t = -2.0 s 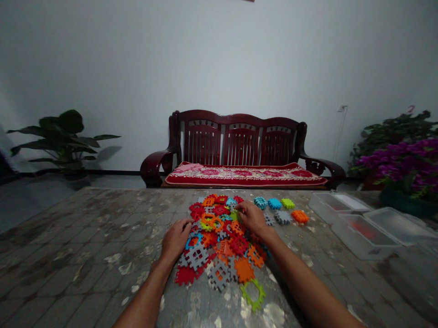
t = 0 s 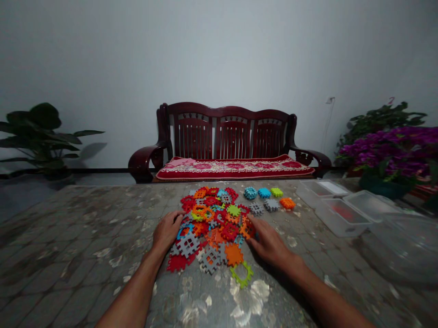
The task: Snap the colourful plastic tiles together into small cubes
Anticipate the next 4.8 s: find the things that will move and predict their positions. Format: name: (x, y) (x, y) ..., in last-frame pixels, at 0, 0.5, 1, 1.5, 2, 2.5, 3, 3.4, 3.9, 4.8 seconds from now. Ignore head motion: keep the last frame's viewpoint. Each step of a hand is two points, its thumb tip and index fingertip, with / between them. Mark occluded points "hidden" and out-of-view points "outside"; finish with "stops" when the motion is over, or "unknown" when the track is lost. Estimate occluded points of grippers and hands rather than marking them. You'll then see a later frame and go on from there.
solid orange tile: (233, 254) (233, 254) (233, 254) (236, 241) (266, 224) (267, 223) (277, 216) (290, 197) (286, 199) (288, 201)
left hand: (180, 215)/(185, 214) (180, 215)/(185, 214) (180, 215)/(185, 214) (180, 215)/(185, 214) (180, 215)/(185, 214) (180, 215)/(184, 214) (180, 214)/(184, 214) (181, 214)/(185, 214) (180, 214)/(184, 214) (189, 212)/(190, 205)
right hand: (250, 239)/(244, 216) (254, 234)/(253, 211) (248, 237)/(246, 224) (241, 242)/(233, 242) (270, 221)/(267, 216) (271, 231)/(265, 216) (278, 221)/(278, 209) (289, 200)/(296, 196) (282, 203)/(291, 200) (233, 226)/(231, 216)

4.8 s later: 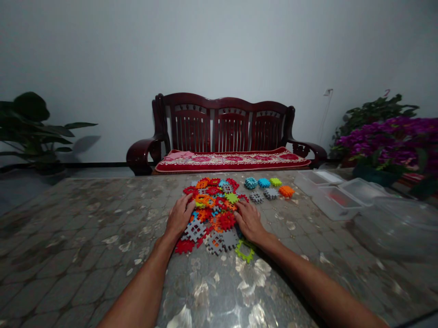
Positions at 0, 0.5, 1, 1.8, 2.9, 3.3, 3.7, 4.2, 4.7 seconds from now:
orange window tile: (250, 211) (250, 211) (250, 211) (250, 211) (238, 220) (240, 217) (255, 206) (259, 208) (261, 210)
right hand: (236, 213)/(233, 204) (244, 206)/(239, 200) (251, 205)/(244, 201) (241, 208)/(236, 209) (239, 230)/(236, 209) (242, 224)/(238, 207) (252, 210)/(254, 197) (265, 211)/(259, 196) (260, 213)/(262, 204)

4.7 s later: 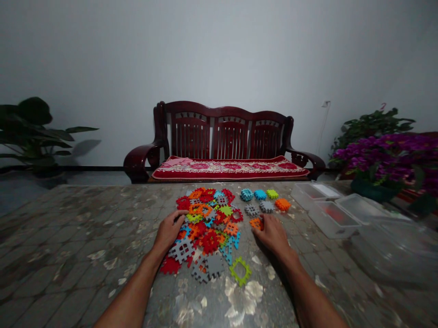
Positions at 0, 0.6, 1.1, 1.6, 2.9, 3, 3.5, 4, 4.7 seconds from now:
orange window tile: (256, 224) (258, 224) (261, 227) (284, 199) (279, 201) (279, 201) (274, 195) (275, 195) (281, 198)
stack of orange tiles: (283, 205) (283, 205) (283, 205) (283, 205) (278, 203) (278, 203) (274, 197) (275, 197) (281, 200)
right hand: (255, 228)/(257, 218) (264, 230)/(261, 222) (268, 233)/(265, 223) (286, 204)/(289, 195) (278, 206)/(283, 201) (278, 206)/(282, 201) (274, 204)/(278, 197) (274, 202)/(279, 198) (269, 212)/(273, 201)

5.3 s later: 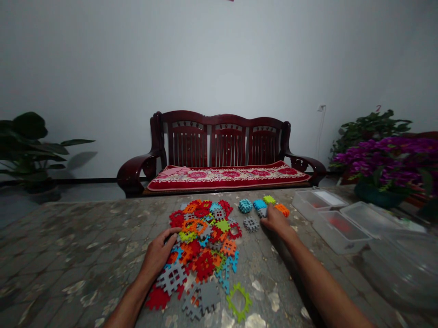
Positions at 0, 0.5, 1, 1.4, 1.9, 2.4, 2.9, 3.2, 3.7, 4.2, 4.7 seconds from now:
stack of grey tiles: (251, 224) (251, 224) (251, 224) (249, 224) (245, 213) (247, 216) (247, 218) stops
grey window tile: (219, 214) (219, 214) (219, 214) (219, 214) (219, 214) (219, 214) (219, 214) (219, 213) (226, 224) (229, 224) (244, 216)
right hand: (266, 219)/(267, 210) (265, 217)/(266, 209) (268, 220)/(270, 209) (249, 231)/(254, 212) (248, 218)/(250, 208) (250, 222)/(250, 212) (229, 218)/(231, 209) (218, 217)/(219, 206) (237, 226)/(226, 218) (230, 233)/(232, 215) (243, 222)/(247, 207)

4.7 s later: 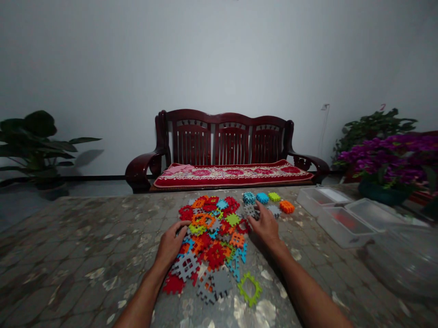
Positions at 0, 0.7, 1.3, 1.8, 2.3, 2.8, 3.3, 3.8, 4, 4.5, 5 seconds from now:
solid grey tile: hidden hidden hidden hidden (216, 224) (238, 214) (261, 210) (257, 210) stops
right hand: (250, 217)/(253, 202) (255, 217)/(260, 203) (254, 217)/(260, 203) (246, 220)/(244, 210) (213, 230)/(217, 215) (242, 220)/(242, 206) (261, 215)/(265, 204) (256, 216)/(257, 207) (239, 226)/(236, 221) (189, 279)/(181, 248) (202, 251)/(192, 249)

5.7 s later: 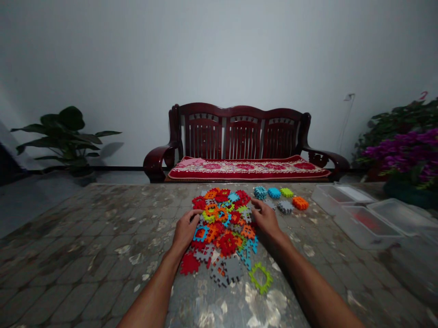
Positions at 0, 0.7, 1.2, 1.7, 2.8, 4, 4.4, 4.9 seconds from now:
grey window tile: (247, 216) (248, 216) (274, 200) (285, 202) stops
left hand: (198, 215)/(203, 213) (198, 215)/(203, 213) (198, 215)/(202, 213) (198, 215)/(201, 213) (198, 215)/(202, 213) (204, 214)/(208, 211) (234, 304)/(243, 256) (243, 251)/(244, 242)
right hand: (253, 209)/(247, 200) (248, 223)/(249, 206) (275, 205)/(276, 194) (286, 207)/(290, 196) (282, 209)/(293, 200) (265, 217)/(260, 209) (257, 218)/(253, 209) (248, 219)/(245, 216)

